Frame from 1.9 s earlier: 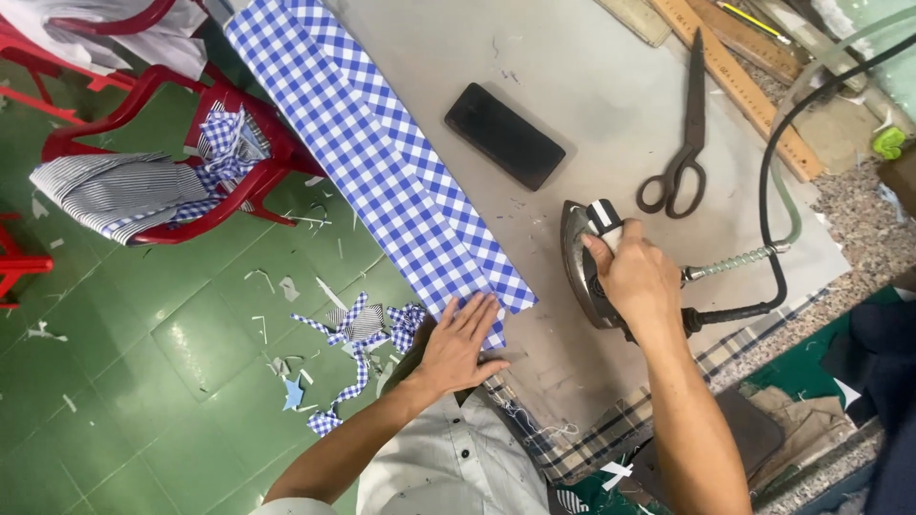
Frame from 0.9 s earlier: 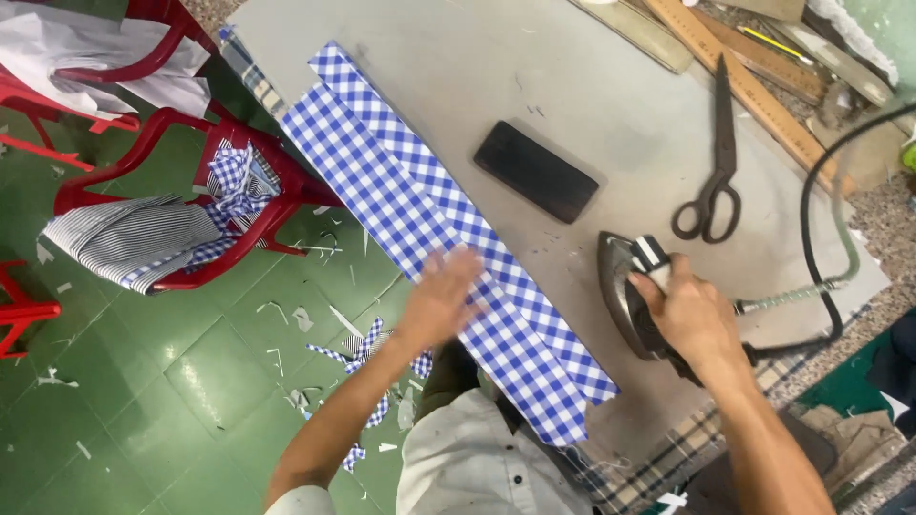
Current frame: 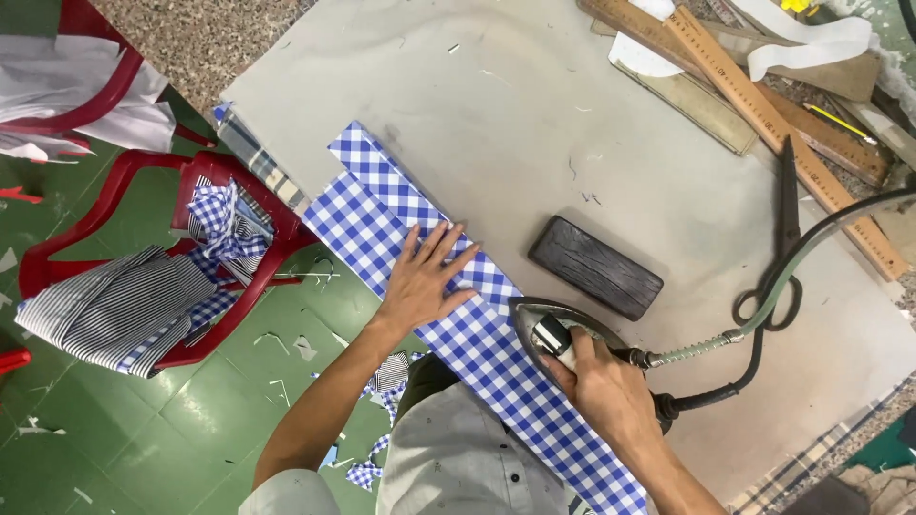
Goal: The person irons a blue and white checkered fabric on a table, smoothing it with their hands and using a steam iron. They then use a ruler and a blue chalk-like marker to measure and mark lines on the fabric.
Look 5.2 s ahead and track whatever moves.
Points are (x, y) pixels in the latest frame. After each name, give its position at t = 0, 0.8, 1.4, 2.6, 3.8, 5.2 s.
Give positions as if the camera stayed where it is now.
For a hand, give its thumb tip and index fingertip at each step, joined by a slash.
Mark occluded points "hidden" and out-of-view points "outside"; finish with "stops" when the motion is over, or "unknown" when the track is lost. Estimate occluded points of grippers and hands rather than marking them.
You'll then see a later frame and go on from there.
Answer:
steam iron: (570, 351) (528, 302) (528, 299) (498, 258) (474, 230) (441, 186)
left hand: (479, 292)/(479, 244) (454, 261)/(460, 219) (466, 280)/(463, 232) (430, 235)/(434, 192) (413, 213)/(416, 169) (395, 189)/(398, 147)
right hand: (544, 359)/(572, 332) (504, 312)/(533, 287) (506, 313)/(531, 278) (476, 274)/(506, 245) (447, 240)/(482, 214) (413, 195)/(451, 174)

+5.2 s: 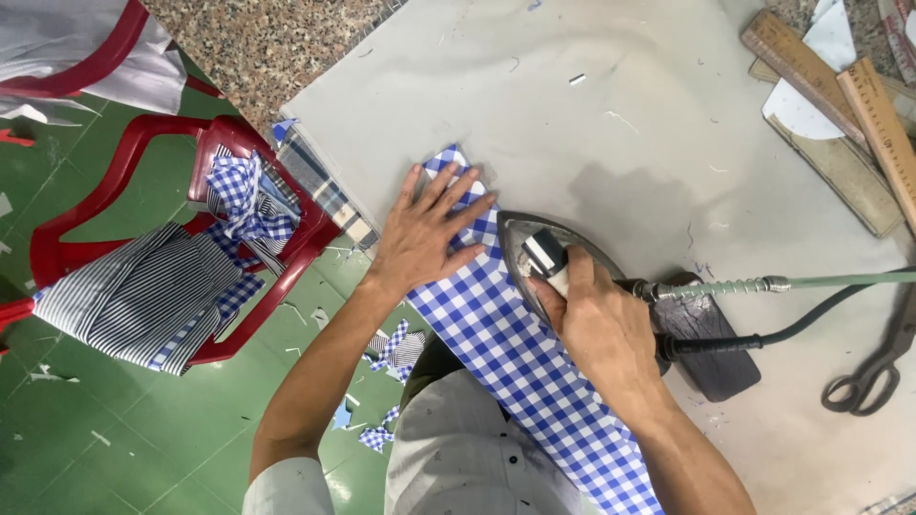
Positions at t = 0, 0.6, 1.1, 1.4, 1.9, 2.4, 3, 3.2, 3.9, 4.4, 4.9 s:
steam iron: (564, 275) (564, 272) (545, 254) (542, 247) (514, 211) (514, 232) (513, 228) (516, 236) (485, 208) (457, 179) (446, 161)
dark rectangular pressing block: (704, 338) (704, 338) (704, 338) (704, 338) (704, 338) (703, 334) (623, 327) (597, 332) (575, 325) (560, 305) (568, 295)
left hand: (489, 246)/(498, 197) (485, 242)/(492, 192) (474, 220)/(481, 167) (473, 215)/(480, 165) (452, 177)/(460, 133) (659, 397)/(634, 379) (657, 348)/(652, 366) (610, 374)/(635, 350) (566, 335)/(592, 333) (543, 310)/(575, 311) (542, 305)/(591, 299)
right hand: (532, 284)/(573, 257) (531, 283)/(571, 255) (513, 262)/(560, 234) (510, 254)/(556, 230) (484, 200)/(526, 191) (544, 288)/(555, 241) (495, 192)/(521, 139) (475, 206)/(519, 177) (440, 188)/(491, 175) (415, 155)/(468, 144) (405, 137)/(458, 122)

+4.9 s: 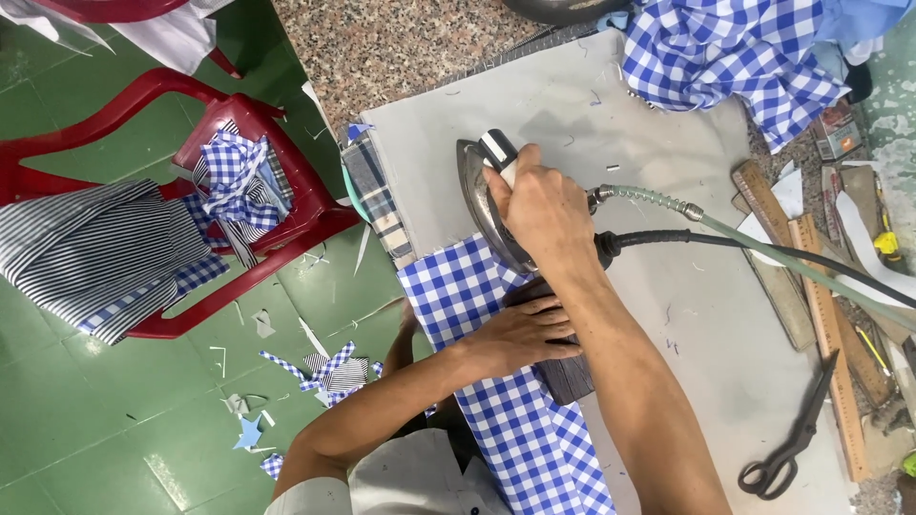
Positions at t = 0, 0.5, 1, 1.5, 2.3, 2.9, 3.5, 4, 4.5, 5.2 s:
steam iron: (508, 203) (504, 197) (502, 195) (604, 210) (597, 477) outside outside outside outside outside
dark rectangular pressing block: (554, 346) (554, 343) (552, 344) (512, 237) (567, 375) (604, 486) (608, 508) (589, 438) outside (719, 489)
left hand: (536, 350)/(583, 352) (532, 360)/(581, 350) (531, 363)/(583, 351) (491, 258)/(541, 254) (533, 387)/(585, 372) (572, 488)/(617, 479) (575, 511)/(626, 503) (559, 447)/(612, 436) outside (695, 504)/(733, 494)
right hand: (483, 174)/(526, 175) (481, 163)/(524, 165) (478, 160)/(522, 165) (603, 185)/(643, 180) outside/(621, 497) outside outside outside outside outside

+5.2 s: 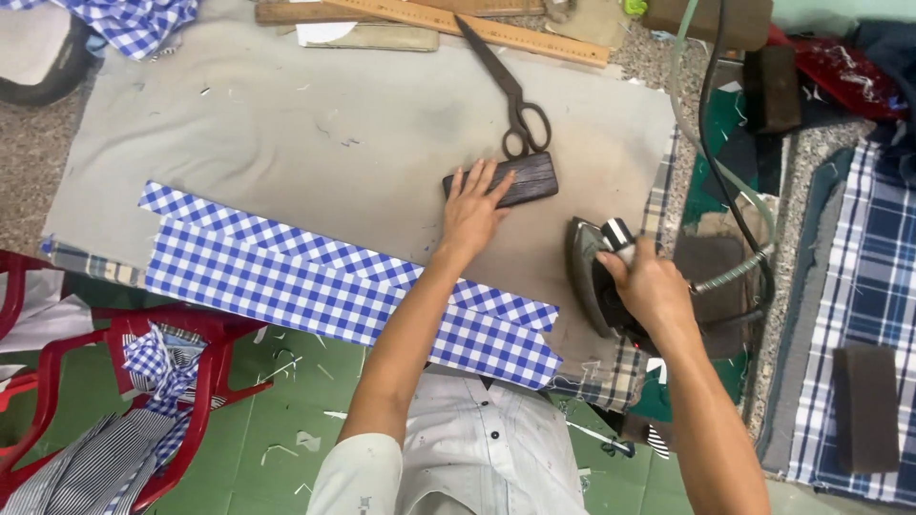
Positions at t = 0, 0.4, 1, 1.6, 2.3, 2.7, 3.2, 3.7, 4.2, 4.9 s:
blue and white checkered fabric strip: (351, 290) (351, 290) (372, 291) (365, 295) (308, 278) (297, 278) stops
steam iron: (613, 283) (596, 239) (596, 226) stops
large tailor's scissors: (512, 94) (512, 94) (512, 94) (512, 94) (512, 94) (512, 94) (512, 94) (483, 75) (464, 95) (464, 95)
light wooden ruler: (472, 27) (472, 27) (472, 27) (472, 27) (472, 27) (472, 27) (472, 27) (472, 27) (456, 14) (440, 64)
left hand: (507, 211)/(513, 174) (448, 224)/(438, 184) (199, 260)/(182, 228) (197, 267)/(189, 234) (203, 250)/(194, 213) (235, 248)/(227, 210) (361, 185)/(345, 147) (331, 118)/(311, 91) stops
right hand: (597, 256)/(633, 258) (593, 207)/(627, 193) (423, 325)/(460, 286) (406, 307)/(443, 291) (376, 291)/(414, 269) (414, 296)/(453, 280) (519, 144)/(519, 124) (490, 82)/(490, 72) (368, 27)/outside (467, 49)/(464, 53)

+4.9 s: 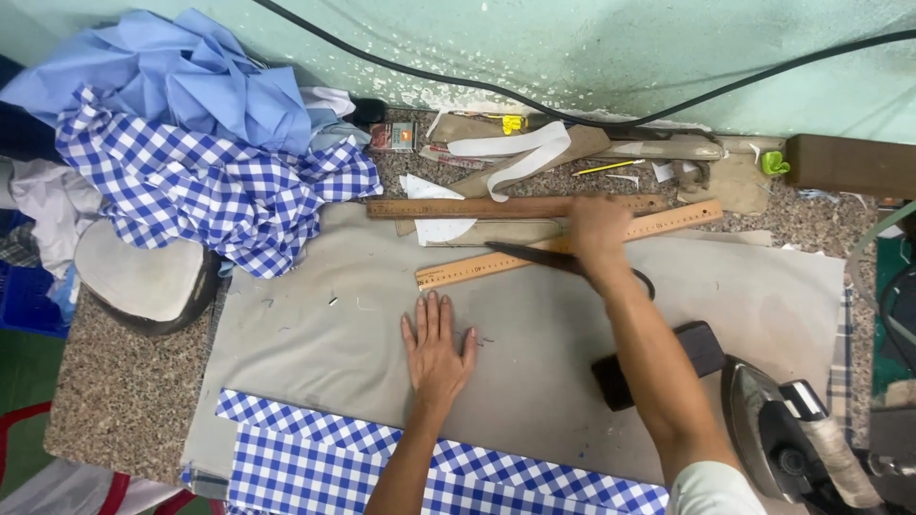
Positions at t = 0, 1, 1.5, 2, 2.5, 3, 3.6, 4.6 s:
blue and white checkered fabric strip: (441, 486) (441, 486) (441, 486) (441, 486) outside outside outside outside
darker brown wooden ruler: (515, 207) (520, 207) (479, 197) (459, 327) outside outside outside outside
small blue tailor's chalk: hidden (565, 324) (784, 449) (821, 409) (682, 497) (673, 471) (696, 484) (687, 496)
left hand: (475, 332)/(446, 300) (454, 243)/(457, 224) (417, 224)/(444, 193) (381, 463)/(387, 441) outside outside outside outside
right hand: (586, 215)/(582, 217) (571, 328)/(572, 322) (790, 456)/(798, 448) (827, 415)/(838, 412) (688, 500)/(680, 493) (675, 472)/(666, 465) (702, 490)/(697, 478) (693, 501)/(692, 493)

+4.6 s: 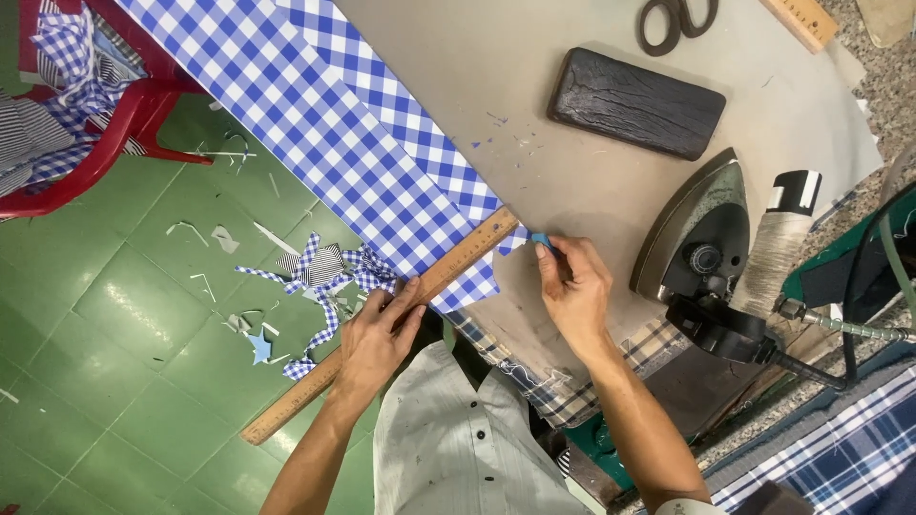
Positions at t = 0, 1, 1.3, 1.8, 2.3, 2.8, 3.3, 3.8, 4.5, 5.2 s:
darker brown wooden ruler: (381, 325) (374, 327) (374, 326) (350, 315) (344, 296) (351, 308) (356, 309) (355, 307) (340, 298) (327, 288)
small blue tailor's chalk: (540, 239) (508, 242) (507, 241) (505, 240) (528, 232) (519, 222) (494, 225) (490, 223) (516, 220) (499, 199)
left hand: (419, 310)/(417, 283) (419, 309)/(418, 283) (419, 309)/(418, 283) (398, 290)/(397, 263) (390, 280)/(390, 254) (397, 289)/(395, 261) (401, 291)/(399, 265) (398, 290)/(400, 264) (387, 281)/(385, 255) (377, 268)/(375, 243)
right hand: (541, 246)/(546, 239) (515, 250)/(515, 244) (513, 249)/(514, 243) (512, 250)/(511, 244) (534, 243)/(536, 233) (523, 231)/(525, 223) (498, 233)/(500, 225) (497, 230)/(498, 224) (521, 232)/(522, 222) (505, 208)/(508, 200)

